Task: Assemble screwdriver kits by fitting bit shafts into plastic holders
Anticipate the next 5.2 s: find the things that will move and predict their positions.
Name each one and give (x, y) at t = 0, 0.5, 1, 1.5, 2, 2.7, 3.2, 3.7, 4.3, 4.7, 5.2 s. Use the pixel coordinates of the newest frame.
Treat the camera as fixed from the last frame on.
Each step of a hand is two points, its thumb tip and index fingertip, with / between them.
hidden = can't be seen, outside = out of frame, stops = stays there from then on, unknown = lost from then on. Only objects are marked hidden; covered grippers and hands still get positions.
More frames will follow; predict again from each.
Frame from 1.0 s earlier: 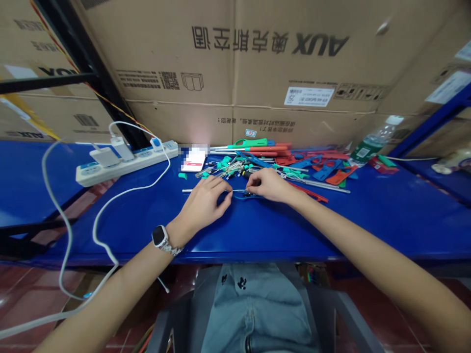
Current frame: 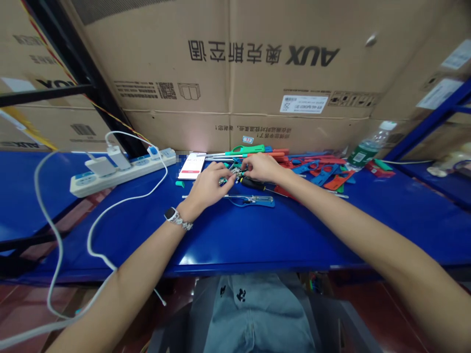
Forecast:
small green plastic trigger: hidden hidden hidden (236, 178) (238, 178) (239, 185) (240, 197) stops
left hand: (235, 175)/(233, 182) (234, 179)/(235, 181) (243, 192)/(243, 180) (236, 172)/(234, 172) (240, 173)/(233, 176) (237, 188)/(236, 186) (235, 194)/(236, 195) stops
right hand: (247, 173)/(243, 172) (247, 169)/(245, 170) (234, 182)/(238, 177) (238, 183)/(238, 174) (238, 180)/(240, 180) (238, 191)/(238, 187) (255, 196)/(252, 194) (251, 196)/(250, 189) stops

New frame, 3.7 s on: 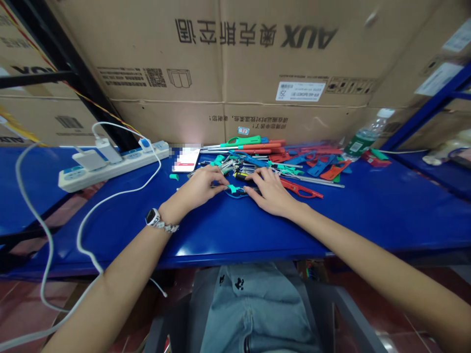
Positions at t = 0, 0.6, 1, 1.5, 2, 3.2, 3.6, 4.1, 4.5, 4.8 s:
small green plastic trigger: (233, 188) (236, 190) (236, 190) (236, 189) (238, 191) (235, 189) (243, 188) (242, 187) (245, 187) (240, 187)
right hand: (247, 187)/(245, 181) (247, 188)/(242, 182) (247, 188)/(242, 182) (247, 188)/(242, 183) (247, 188)/(242, 182) (241, 190)/(238, 191) (242, 191)/(240, 190) stops

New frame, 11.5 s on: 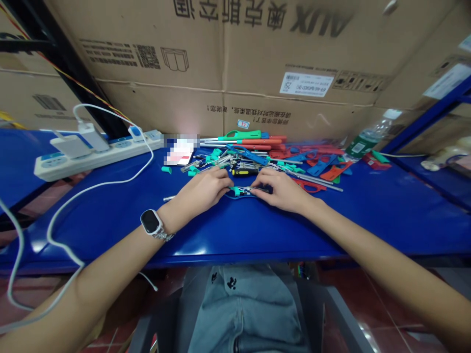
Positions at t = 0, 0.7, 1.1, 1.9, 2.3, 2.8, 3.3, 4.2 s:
left hand: (229, 186)/(231, 190) (229, 188)/(231, 191) (229, 189)/(230, 191) (216, 189)/(224, 189) stops
right hand: (252, 190)/(252, 192) (252, 193)/(252, 191) (242, 187)/(247, 188) (249, 183)/(243, 184) (249, 183)/(244, 185) (249, 183)/(243, 185) (249, 184)/(243, 185) (250, 183)/(244, 178)

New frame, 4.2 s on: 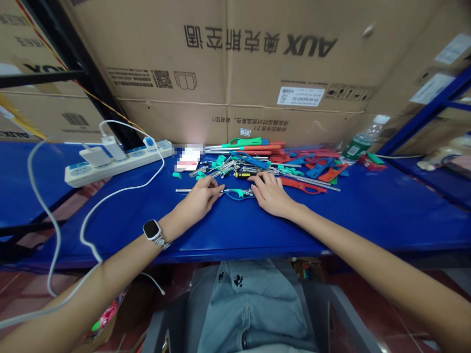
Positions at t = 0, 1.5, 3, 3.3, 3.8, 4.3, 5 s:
blue plastic handle cover: (256, 163) (256, 163) (254, 170) (251, 175) (250, 181) (248, 185) (247, 186)
left hand: (223, 191)/(228, 190) (224, 188)/(229, 182) (236, 156)/(225, 168) (234, 159)/(225, 175) (235, 167)/(221, 185) (223, 161)/(215, 173) (228, 177)/(226, 178)
right hand: (253, 186)/(247, 181) (255, 179)/(263, 184) (251, 180)/(248, 164) (247, 185)/(244, 171) (251, 190)/(249, 179) (250, 192)/(248, 185) (247, 193)/(245, 185)

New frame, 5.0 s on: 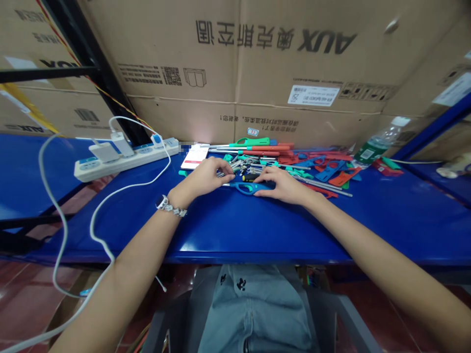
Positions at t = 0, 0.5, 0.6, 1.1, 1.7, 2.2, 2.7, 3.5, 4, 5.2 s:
blue lighter body with long metal tube: (247, 189) (248, 189) (247, 189) (249, 192) (249, 192) (245, 185) (244, 183) (249, 160) (233, 176) (242, 176)
blue plastic handle cover: (254, 187) (255, 187) (255, 187) (256, 192) (257, 192) (253, 186) (253, 184) (258, 171) (238, 191) (238, 178)
left hand: (234, 177)/(233, 178) (235, 189)/(236, 186) (234, 189)/(235, 187) (232, 189)/(233, 188) (234, 188)/(235, 186) (238, 188)/(236, 186) (240, 185)/(235, 183) (254, 159)/(248, 171) (244, 148)/(240, 163) (244, 176)/(241, 174)
right hand: (254, 194)/(251, 186) (255, 194)/(252, 186) (255, 194)/(252, 186) (256, 197)/(258, 192) (255, 201)/(267, 196) (259, 193)/(259, 190) (256, 190)/(253, 188) (249, 176)/(252, 189) (234, 176)/(242, 201) (264, 154)/(265, 159)

